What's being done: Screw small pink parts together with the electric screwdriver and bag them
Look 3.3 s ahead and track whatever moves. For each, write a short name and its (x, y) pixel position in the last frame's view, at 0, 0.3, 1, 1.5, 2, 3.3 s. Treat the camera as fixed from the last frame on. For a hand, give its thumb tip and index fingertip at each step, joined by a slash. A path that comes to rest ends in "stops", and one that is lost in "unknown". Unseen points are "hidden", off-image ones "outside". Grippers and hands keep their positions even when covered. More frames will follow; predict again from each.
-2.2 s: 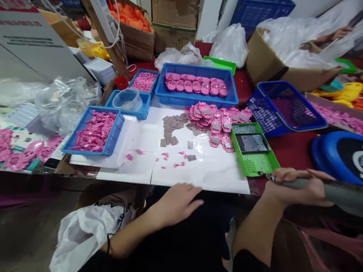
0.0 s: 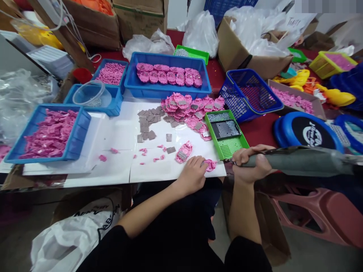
grey electric screwdriver: (292, 160) (282, 158) (264, 149) (285, 131) (280, 129) (288, 156)
left hand: (202, 173)/(211, 167) (216, 166)/(216, 163) (216, 166)/(215, 166) (216, 166)/(217, 165) (217, 167)/(217, 165) (219, 164)/(219, 164)
right hand: (258, 153)/(257, 149) (251, 152)/(249, 150) (241, 149)/(240, 147) (263, 125)/(259, 129) (256, 125)/(255, 127) (258, 154)/(253, 149)

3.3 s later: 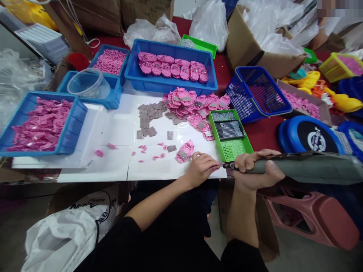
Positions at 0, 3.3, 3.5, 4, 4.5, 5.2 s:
grey electric screwdriver: (301, 166) hidden (294, 135) (292, 133) (289, 132) (278, 171)
pink plastic toy shell with grey panel: (185, 152) (185, 152) (185, 152) (186, 155) (204, 164) (208, 169)
left hand: (220, 166)/(220, 166) (154, 193)/(161, 187) (192, 165)/(195, 158) (200, 161)/(203, 164) (208, 168)/(209, 167) (210, 172)/(210, 170)

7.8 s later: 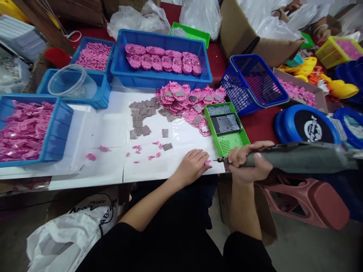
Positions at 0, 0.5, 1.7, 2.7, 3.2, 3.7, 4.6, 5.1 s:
grey electric screwdriver: (292, 157) (287, 163) (257, 161) (304, 153) (304, 129) (294, 129) (282, 126) (281, 126)
pink plastic toy shell with grey panel: (197, 120) (197, 120) (197, 120) (197, 120) (197, 120) (197, 120) (192, 119) (201, 156)
right hand: (256, 151)/(255, 147) (246, 156)/(246, 152) (224, 156)/(227, 155) (278, 152)/(276, 145) (273, 127)/(270, 127) (264, 129)/(264, 128) (258, 124)/(257, 126) (256, 123)/(256, 126)

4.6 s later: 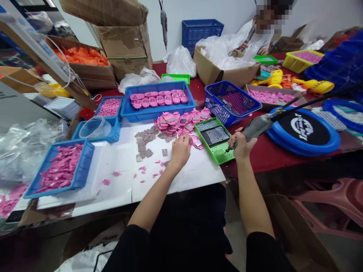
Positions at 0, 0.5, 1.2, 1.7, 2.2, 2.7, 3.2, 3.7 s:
grey electric screwdriver: (255, 128) (254, 129) (245, 147) (233, 146) (233, 142) (269, 128) (263, 127) (274, 130)
pink plastic toy shell with grey panel: (185, 137) (199, 167) (207, 172) (207, 173) stops
left hand: (188, 145)/(190, 137) (206, 182)/(203, 177) (210, 172)/(209, 169) (210, 172)/(208, 171) (210, 172)/(208, 173) (212, 175)/(210, 175) stops
right hand: (235, 130)/(238, 132) (234, 130)/(236, 132) (221, 149)/(224, 148) (212, 148)/(216, 148) (213, 149)/(216, 147) (246, 131)/(250, 130) (243, 130)/(248, 132) (249, 131)/(252, 133)

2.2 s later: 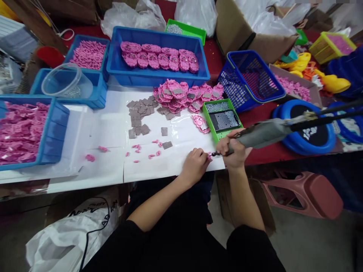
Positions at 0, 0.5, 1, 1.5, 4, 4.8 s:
grey electric screwdriver: (261, 134) (298, 123) (288, 121) (304, 127) (289, 123) hidden
pink plastic toy shell with grey panel: (201, 123) (201, 123) (201, 123) (201, 123) (201, 123) (197, 154)
left hand: (210, 158)/(207, 159) (212, 161)/(209, 161) (212, 162)/(209, 161) (212, 162)/(209, 161) (134, 210)/(132, 219) (201, 156)/(199, 152)
right hand: (231, 138)/(232, 136) (266, 123)/(271, 122) (262, 120)/(266, 123) (273, 123)/(273, 126) (262, 121)/(263, 125) unknown

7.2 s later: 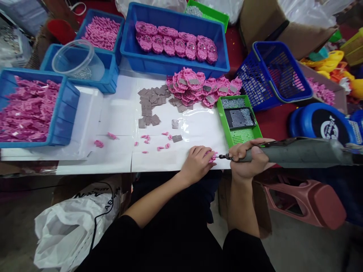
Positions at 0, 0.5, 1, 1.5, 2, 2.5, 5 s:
grey electric screwdriver: (295, 153) (282, 144) (286, 141) (334, 125) (317, 122) (315, 121) (327, 128)
right hand: (251, 146)/(254, 143) (244, 138)/(247, 138) (249, 142)/(247, 139) (295, 122)/(293, 123) (286, 120)/(285, 122) (283, 119)/(286, 123) (293, 121)/(292, 125)

